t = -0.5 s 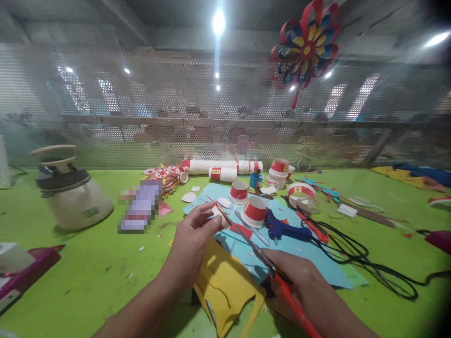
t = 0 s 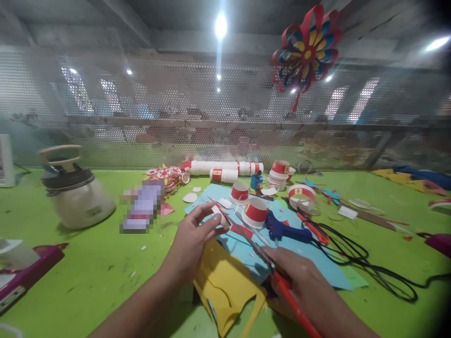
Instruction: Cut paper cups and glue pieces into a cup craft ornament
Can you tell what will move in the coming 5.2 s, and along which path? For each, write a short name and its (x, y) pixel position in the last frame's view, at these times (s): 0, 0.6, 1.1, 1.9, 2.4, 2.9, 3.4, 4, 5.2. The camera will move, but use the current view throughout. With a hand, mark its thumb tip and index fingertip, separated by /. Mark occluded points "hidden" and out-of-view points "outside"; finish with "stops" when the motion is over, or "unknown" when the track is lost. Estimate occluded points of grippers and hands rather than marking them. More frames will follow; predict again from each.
right hand: (271, 285)/(254, 257) (269, 282)/(257, 272) (268, 280)/(257, 272) (269, 282)/(263, 282) (272, 281)/(255, 258) (271, 280)/(260, 274) (270, 279)/(261, 275) (269, 282)/(258, 271) (269, 280)/(261, 278)

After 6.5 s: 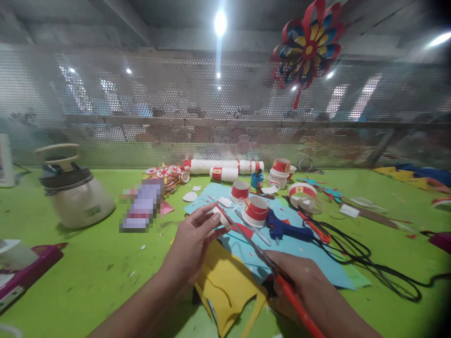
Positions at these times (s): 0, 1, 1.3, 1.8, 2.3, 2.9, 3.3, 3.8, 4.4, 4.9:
right hand: (269, 282)/(265, 283) (270, 285)/(266, 282) (269, 281)/(260, 273) (272, 282)/(259, 268) (271, 282)/(259, 269) (271, 280)/(256, 264) (272, 284)/(258, 271) (271, 283)/(259, 277) (271, 278)/(254, 262) (273, 280)/(257, 264)

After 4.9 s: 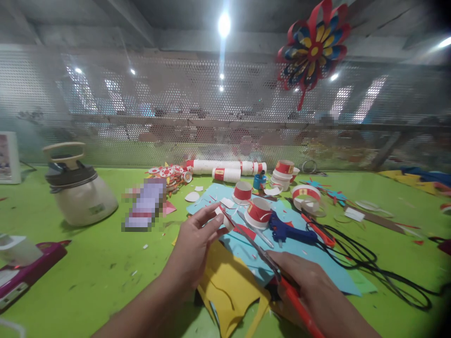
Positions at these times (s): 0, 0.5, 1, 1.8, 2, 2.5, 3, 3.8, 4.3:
right hand: (276, 283)/(260, 266) (273, 283)/(262, 274) (273, 284)/(259, 266) (274, 287)/(261, 275) (274, 284)/(261, 272) (276, 286)/(259, 263) (276, 287)/(259, 259) (277, 284)/(260, 265) (276, 282)/(260, 257)

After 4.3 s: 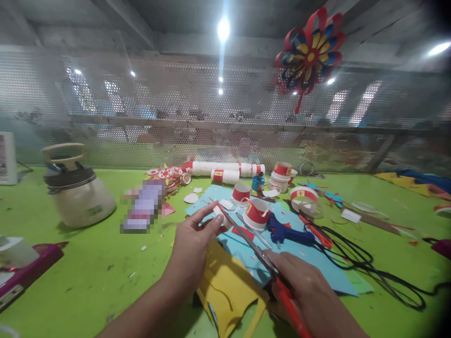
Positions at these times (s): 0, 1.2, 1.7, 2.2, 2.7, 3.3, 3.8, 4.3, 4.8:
left hand: (226, 214)/(219, 201) (221, 210)/(221, 203) (221, 212)/(218, 200) (224, 213)/(221, 202) (223, 214)/(221, 204) (226, 217)/(221, 206) (227, 217)/(221, 209) (222, 213)/(218, 206) (224, 216)/(219, 205)
right hand: (274, 283)/(258, 258) (273, 284)/(260, 269) (279, 288)/(257, 263) (275, 286)/(259, 264) (275, 287)/(263, 277) (273, 286)/(257, 260) (274, 285)/(260, 269) (274, 286)/(256, 257) (277, 288)/(259, 255)

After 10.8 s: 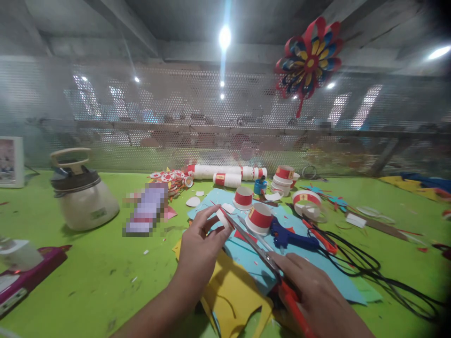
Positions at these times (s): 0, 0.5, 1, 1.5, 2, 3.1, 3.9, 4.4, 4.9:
left hand: (232, 225)/(222, 206) (232, 228)/(223, 207) (233, 227)/(225, 208) (232, 226)/(221, 208) (230, 227)/(222, 207) (226, 216)/(221, 205) (227, 222)/(222, 206) stops
right hand: (286, 292)/(263, 258) (285, 291)/(262, 261) (283, 292)/(264, 263) (282, 292)/(262, 257) (282, 290)/(263, 261) (284, 291)/(264, 263) (279, 294)/(261, 261) (281, 292)/(263, 262) (281, 271)/(267, 258)

